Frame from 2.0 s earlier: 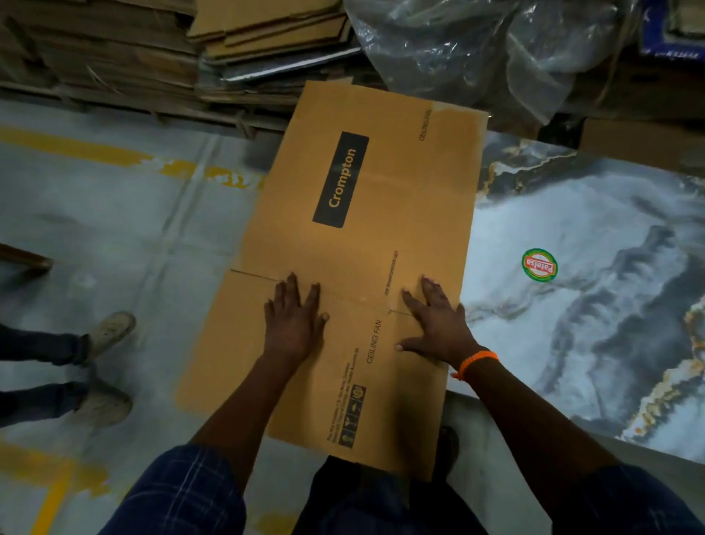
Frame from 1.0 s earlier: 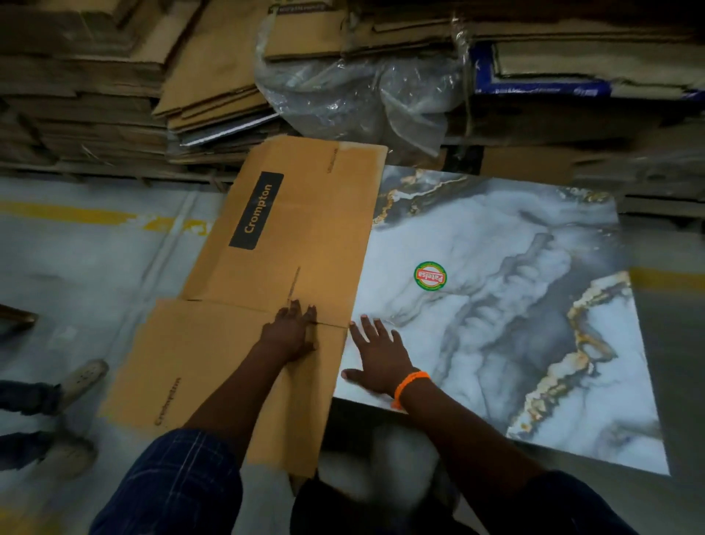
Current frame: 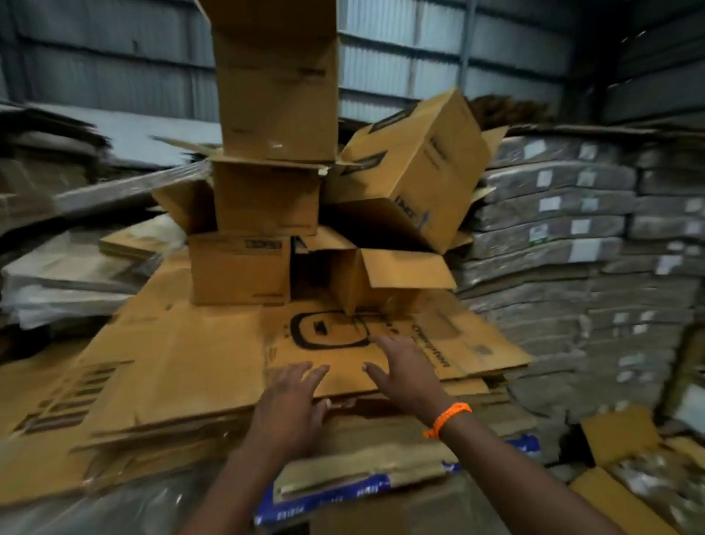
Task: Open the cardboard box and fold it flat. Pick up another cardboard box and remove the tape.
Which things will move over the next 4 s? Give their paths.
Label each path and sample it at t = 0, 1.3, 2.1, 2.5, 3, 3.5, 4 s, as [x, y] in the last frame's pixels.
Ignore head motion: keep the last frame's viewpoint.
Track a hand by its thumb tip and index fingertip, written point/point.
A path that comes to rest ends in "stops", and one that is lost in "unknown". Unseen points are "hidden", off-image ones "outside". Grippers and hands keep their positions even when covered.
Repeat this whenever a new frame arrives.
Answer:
taped Crompton cardboard box: [424, 149] [424, 149] [432, 149] [452, 115] [521, 153] [625, 203] outside
left hand: [331, 394]/[328, 354] [487, 220]/[477, 197] [439, 205]/[435, 163] [429, 207]/[425, 162] [457, 175]/[445, 171] [700, 162]/[690, 185] outside
right hand: [365, 361]/[372, 336] [514, 205]/[512, 199] [456, 134]/[454, 129] [492, 90]/[491, 88] [589, 133]/[593, 119] outside outside

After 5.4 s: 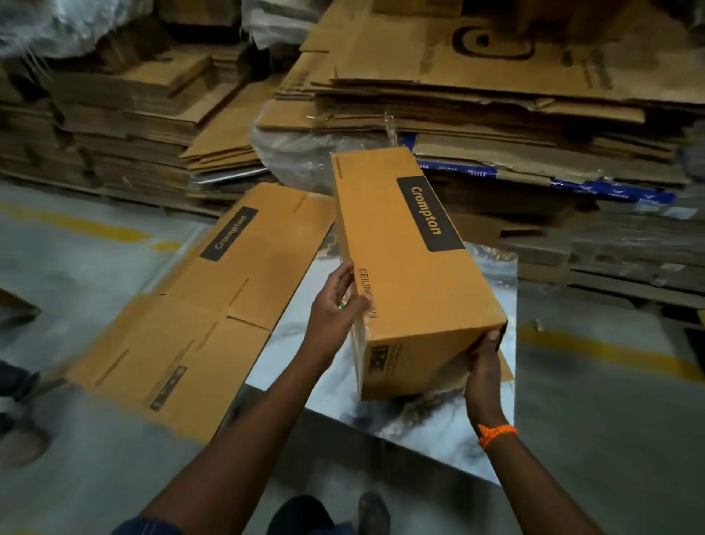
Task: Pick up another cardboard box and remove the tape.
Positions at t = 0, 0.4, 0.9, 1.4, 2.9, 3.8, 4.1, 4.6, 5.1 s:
taped Crompton cardboard box: [413, 265] [390, 258] [345, 246] [404, 276] [413, 272] [413, 273] [411, 275] [407, 273] [398, 271]
clear packing tape: hidden hidden hidden [447, 391] [447, 391] [455, 394] [454, 387] [404, 370] [332, 338]
left hand: [368, 299]/[355, 264] [360, 294]/[343, 279] [341, 263]/[351, 238] [407, 377]/[420, 369] [454, 402]/[469, 343] [449, 398]/[459, 365] [439, 377]/[445, 368] [394, 353]/[403, 341] [313, 332]/[317, 324]
right hand: [485, 339]/[475, 342] [462, 312]/[498, 313] [419, 311]/[410, 314] [464, 363]/[455, 355] [467, 377]/[464, 385] [464, 397]/[459, 404] [462, 389]/[471, 382] [421, 369]/[418, 367] [334, 351]/[342, 331]

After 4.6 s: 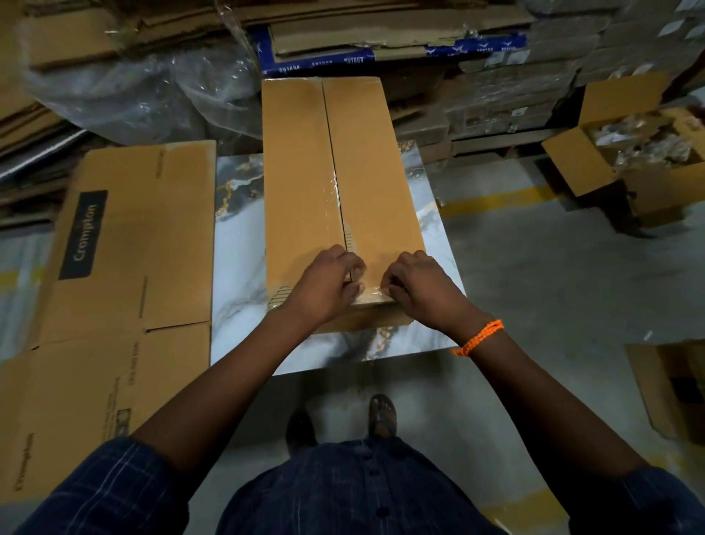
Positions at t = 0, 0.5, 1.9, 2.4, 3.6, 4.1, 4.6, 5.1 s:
clear packing tape: [372, 296] [291, 300] [304, 305] [381, 298] [489, 280] [545, 238] [442, 230] [404, 229]
left hand: [360, 285]/[362, 269] [268, 304]/[267, 293] [299, 294]/[310, 273] [296, 297]/[316, 268] [425, 298]/[425, 255] [421, 299]/[422, 257] [421, 230]/[431, 235] [381, 207]/[416, 206]
right hand: [390, 287]/[386, 287] [300, 312]/[297, 287] [312, 304]/[314, 309] [392, 291]/[387, 296] [502, 272]/[515, 297] [576, 244]/[557, 255] [436, 195]/[432, 204] [407, 237]/[392, 206]

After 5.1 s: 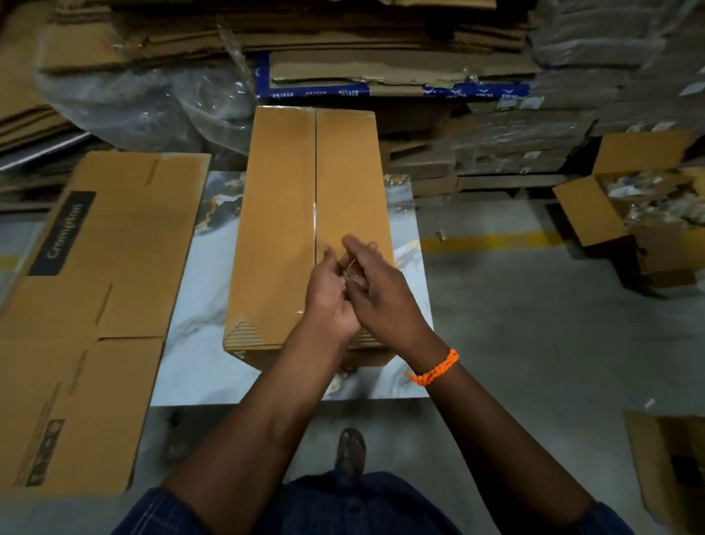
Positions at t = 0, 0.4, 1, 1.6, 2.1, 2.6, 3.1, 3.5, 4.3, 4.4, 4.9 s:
taped Crompton cardboard box: [312, 232] [312, 232] [305, 235] [303, 275] [266, 264] [273, 261] [270, 262] [269, 263] [278, 262] stops
clear packing tape: [352, 274] hidden hidden hidden hidden hidden hidden hidden hidden hidden [457, 219]
left hand: [332, 248]/[372, 250] [379, 247]/[404, 246] [212, 259]/[213, 242] [277, 217]/[295, 201] [386, 227]/[391, 216] [404, 225]/[407, 210] [401, 231]/[410, 209] [404, 234]/[410, 214] [418, 235]/[421, 218] [418, 234]/[420, 216] [417, 223]/[421, 204]
right hand: [352, 284]/[340, 249] [397, 232]/[404, 209] [353, 254]/[375, 253] [383, 284]/[428, 266] [415, 250]/[431, 281] [419, 219]/[417, 216] [427, 224]/[426, 222] [438, 224]/[434, 226] [446, 223]/[441, 234] [440, 231]/[440, 236] [461, 219]/[463, 217]

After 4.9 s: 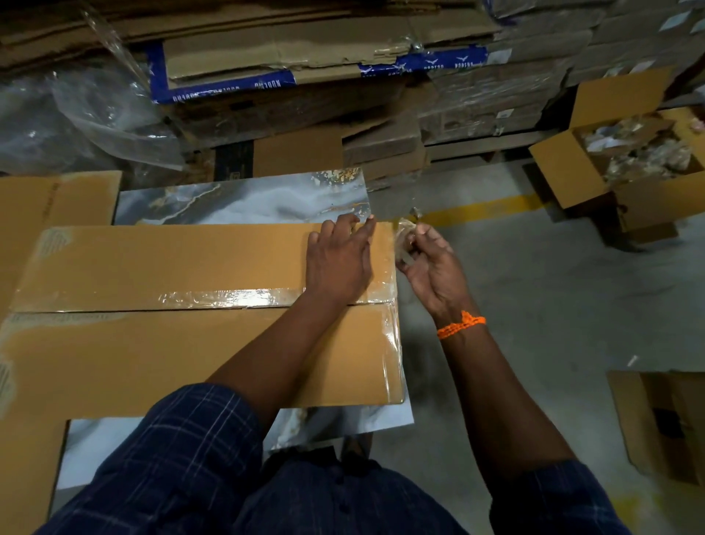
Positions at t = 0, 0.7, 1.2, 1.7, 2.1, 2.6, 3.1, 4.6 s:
taped Crompton cardboard box: [204, 312] [205, 314] [210, 314] [213, 325] [185, 335] [185, 335] [200, 323] [205, 317]
clear packing tape: [405, 237] [410, 307] [444, 360] [483, 454] [423, 444] [372, 398] [344, 286] hidden
left hand: [361, 244]/[365, 218] [362, 237]/[371, 213] [386, 242]/[390, 232] [413, 331]/[413, 326] [452, 413]/[451, 419] [369, 344]/[390, 368] [318, 257]/[325, 255] [370, 281]/[366, 269]
right hand: [410, 235]/[411, 236] [391, 312]/[406, 298] [419, 368]/[440, 378] [456, 439]/[478, 463] [428, 436]/[427, 407] [366, 377]/[390, 341] [407, 331]/[407, 314] [365, 275]/[362, 282]

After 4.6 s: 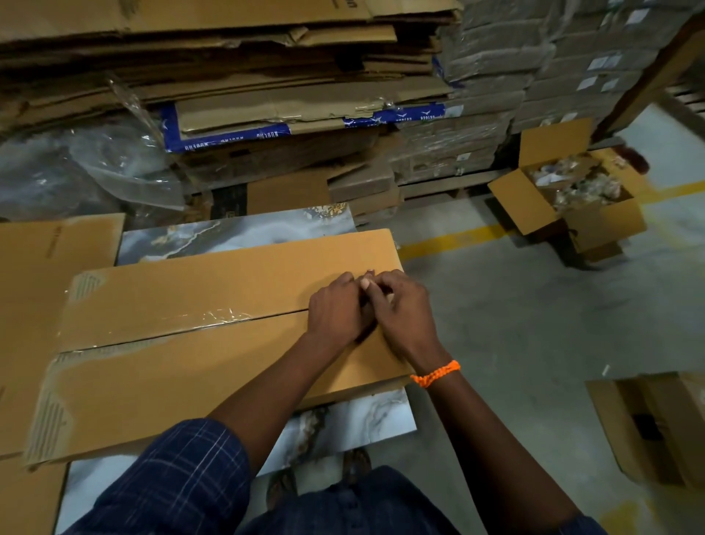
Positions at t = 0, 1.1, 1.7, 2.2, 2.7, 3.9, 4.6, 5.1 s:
taped Crompton cardboard box: [226, 331] [237, 334] [241, 331] [256, 325] [251, 329] [251, 329] [253, 330] [262, 329]
clear packing tape: hidden [314, 281] [209, 282] [154, 319] [205, 299] [52, 345] [47, 324] [20, 355]
left hand: [371, 290]/[365, 282] [325, 277]/[323, 282] [192, 262]/[189, 273] [100, 269]/[158, 292] [233, 322]/[219, 316] [49, 350]/[70, 354] [88, 340]/[72, 324] outside/[6, 374]
right hand: [369, 283]/[366, 289] [344, 306]/[345, 281] [338, 308]/[345, 281] [260, 322]/[263, 295] [211, 300]/[204, 313] [225, 333]/[253, 329] [222, 324]/[222, 324] [231, 321]/[228, 319]

